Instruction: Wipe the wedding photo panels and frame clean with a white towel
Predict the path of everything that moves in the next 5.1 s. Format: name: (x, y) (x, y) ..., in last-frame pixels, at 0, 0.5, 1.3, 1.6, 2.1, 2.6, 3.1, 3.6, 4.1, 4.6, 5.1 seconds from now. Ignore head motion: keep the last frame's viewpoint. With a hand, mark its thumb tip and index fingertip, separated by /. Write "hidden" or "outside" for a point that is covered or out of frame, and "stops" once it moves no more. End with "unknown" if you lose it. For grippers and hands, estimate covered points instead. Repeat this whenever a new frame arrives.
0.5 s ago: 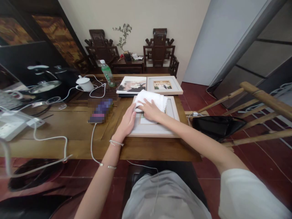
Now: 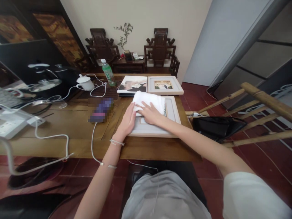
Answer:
white towel: (149, 104) (165, 96) (166, 105) (166, 105) (165, 110) (167, 104) (166, 113) (167, 101) (168, 115) (167, 103) (168, 115)
left hand: (135, 111)/(136, 103) (137, 116)/(140, 110) stops
right hand: (146, 114)/(136, 112) (163, 106)/(152, 103) (164, 114)/(152, 113) (163, 115)/(151, 112) (163, 120)/(150, 116) (162, 113)/(152, 109) (163, 124)/(151, 120) (162, 111)/(152, 108) (164, 125)/(152, 123) (161, 113)/(153, 108) (164, 127)/(153, 123)

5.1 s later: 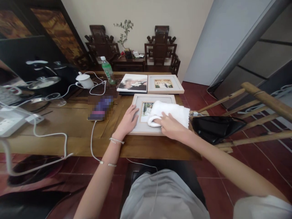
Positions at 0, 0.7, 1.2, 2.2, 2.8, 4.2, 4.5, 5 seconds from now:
white towel: (169, 114) (167, 109) (163, 111) (162, 114) (166, 109) (166, 104) (166, 104) (166, 107)
right hand: (164, 126)/(153, 122) (162, 120)/(152, 116) (159, 121)/(147, 116) (159, 125)/(147, 122) (162, 121)/(150, 118) (163, 114)/(152, 111) (162, 116)/(151, 111) (164, 118)/(151, 113)

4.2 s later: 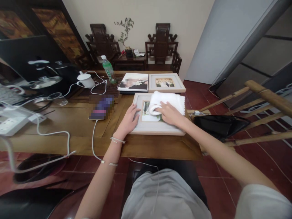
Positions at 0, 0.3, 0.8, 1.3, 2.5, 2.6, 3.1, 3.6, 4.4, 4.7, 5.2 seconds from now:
white towel: (167, 103) (167, 103) (167, 106) (168, 101) (156, 114) (155, 115) (153, 102) (153, 115) (169, 93) (179, 107) (173, 97)
left hand: (138, 115)/(140, 111) (138, 115)/(141, 111) (138, 114)/(139, 108) (139, 115)/(140, 107) (136, 109)/(138, 102) (136, 109)/(138, 102) (136, 109)/(138, 102) (136, 109)/(139, 103) (140, 113)/(139, 105) stops
right hand: (164, 113)/(153, 110) (163, 115)/(152, 111) (165, 117)/(152, 112) (164, 114)/(153, 108) (153, 125)/(141, 125) (153, 128)/(140, 129) (149, 112)/(138, 109) (149, 127)/(139, 128) (165, 102)/(156, 101) (176, 117)/(165, 118) (168, 106)/(160, 102)

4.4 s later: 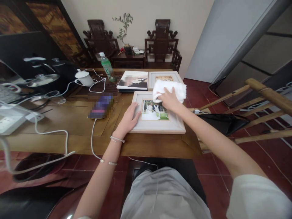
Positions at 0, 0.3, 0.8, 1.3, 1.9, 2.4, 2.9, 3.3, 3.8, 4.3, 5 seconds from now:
white towel: (169, 92) (179, 105) (173, 95) (172, 119) (171, 94) (169, 118) (170, 98) (166, 104) (167, 102) (164, 109) (168, 115)
right hand: (165, 100)/(156, 100) (176, 116)/(165, 117) (168, 104)/(159, 100) (170, 132)/(155, 130) (165, 102)/(157, 97) (167, 130)/(153, 129) (165, 107)/(156, 102) (163, 117)/(154, 115) (166, 113)/(153, 110) (163, 120)/(150, 117) (165, 127)/(151, 126)

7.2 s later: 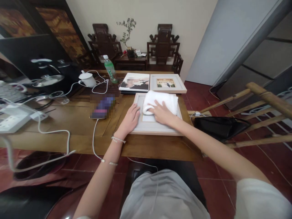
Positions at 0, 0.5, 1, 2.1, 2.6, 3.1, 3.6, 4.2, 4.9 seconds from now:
white towel: (160, 103) (159, 113) (153, 105) (157, 105) (168, 95) (182, 119) (174, 94) (168, 124) (172, 111)
right hand: (158, 113)/(147, 110) (158, 123)/(145, 123) (149, 114)/(138, 112) (153, 114)/(143, 113) (165, 103)/(157, 101) (178, 129)/(168, 130) (174, 103)/(161, 97) (166, 135)/(153, 134) (170, 123)/(156, 120)

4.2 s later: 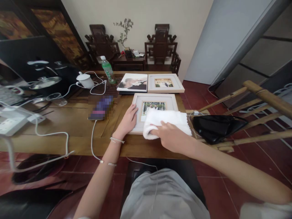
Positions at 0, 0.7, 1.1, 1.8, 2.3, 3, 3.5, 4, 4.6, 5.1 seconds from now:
white towel: (166, 123) (170, 111) (167, 118) (165, 119) (165, 103) (169, 116) (168, 112) (164, 106) (160, 124) (169, 96)
right hand: (164, 134)/(151, 134) (168, 122)/(155, 120) (168, 129)/(152, 126) (166, 133)/(148, 132) (162, 113)/(151, 108) (173, 127)/(157, 126) (167, 124)/(154, 120) (163, 116)/(151, 112) (161, 137)/(143, 137) (167, 107)/(156, 103)

